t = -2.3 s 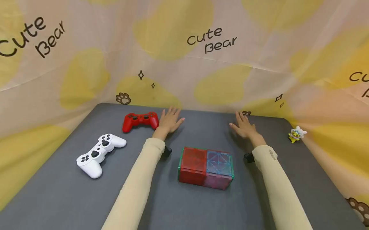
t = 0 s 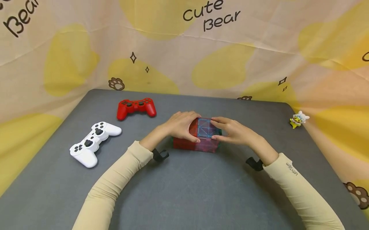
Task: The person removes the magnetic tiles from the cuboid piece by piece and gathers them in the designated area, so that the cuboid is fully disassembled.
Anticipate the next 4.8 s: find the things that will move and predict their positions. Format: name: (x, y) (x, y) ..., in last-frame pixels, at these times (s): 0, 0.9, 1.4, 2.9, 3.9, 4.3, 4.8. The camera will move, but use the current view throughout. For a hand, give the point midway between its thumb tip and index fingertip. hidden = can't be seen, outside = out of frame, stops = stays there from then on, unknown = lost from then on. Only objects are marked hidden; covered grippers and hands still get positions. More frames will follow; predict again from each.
blue square tile: (208, 128) (207, 128) (207, 128) (206, 124) (211, 107) (218, 101) (216, 103)
right hand: (210, 130) (207, 129) (206, 129) (206, 125) (218, 110) (224, 104) (222, 106)

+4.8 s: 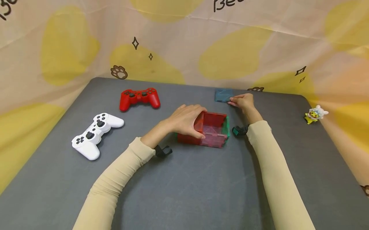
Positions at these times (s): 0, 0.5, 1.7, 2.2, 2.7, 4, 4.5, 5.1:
green square tile: (227, 128) (227, 128) (227, 127) (251, 98) (248, 96) stops
pink square tile: (214, 141) (214, 141) (214, 141) (214, 141) (214, 141) (214, 141) (210, 140) (212, 134)
right hand: (230, 98) (233, 98) (231, 120) (259, 94) (255, 94) (229, 114) (213, 136) (215, 132)

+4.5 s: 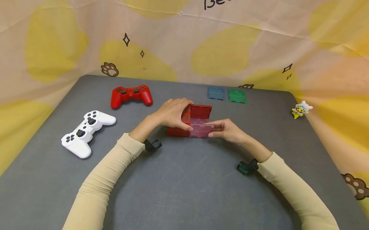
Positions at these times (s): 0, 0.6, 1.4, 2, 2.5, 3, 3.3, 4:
pink square tile: (201, 132) (203, 127) (233, 100) (266, 87) (261, 95) (260, 98) stops
right hand: (204, 132) (207, 128) (239, 100) (272, 89) (269, 95) (268, 98) (268, 96) (214, 103)

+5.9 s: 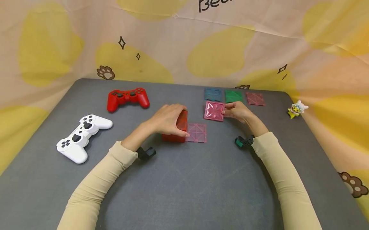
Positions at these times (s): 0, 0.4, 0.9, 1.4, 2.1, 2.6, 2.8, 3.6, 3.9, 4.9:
pink square tile: (197, 133) (197, 133) (197, 133) (196, 135) (198, 133) (218, 122) (231, 114) (238, 114) stops
right hand: (220, 109) (221, 111) (220, 116) (199, 136) (201, 132) (225, 116) (238, 110) (246, 113) (245, 115) (232, 112)

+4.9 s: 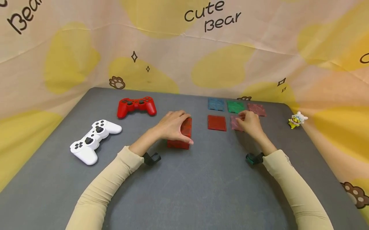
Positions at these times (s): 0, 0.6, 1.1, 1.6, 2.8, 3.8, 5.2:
red square tile: hidden (180, 126) (181, 126) (195, 114) (266, 125) stops
red square tile: (179, 144) (179, 144) (179, 144) (179, 144) (179, 144) (179, 144) (188, 132)
left hand: (189, 128) (176, 125) stops
right hand: (234, 119) (189, 127) (188, 127) (203, 117) (273, 126) (251, 118) (193, 135)

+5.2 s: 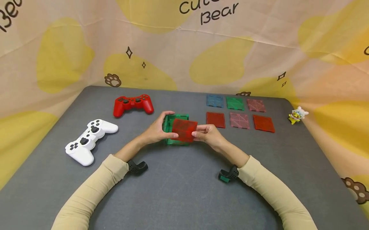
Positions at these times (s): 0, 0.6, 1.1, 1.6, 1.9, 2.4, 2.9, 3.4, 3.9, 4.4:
red square tile: (184, 130) (213, 138) (216, 141) stops
green square tile: (178, 118) (178, 118) (178, 118) (178, 118) (178, 118) (179, 121) (180, 119) (187, 108) (215, 96) (249, 122)
right hand: (190, 133) (220, 138) (224, 140) (225, 138) (214, 121) (183, 120) (184, 116) (192, 109) (219, 101) (257, 122)

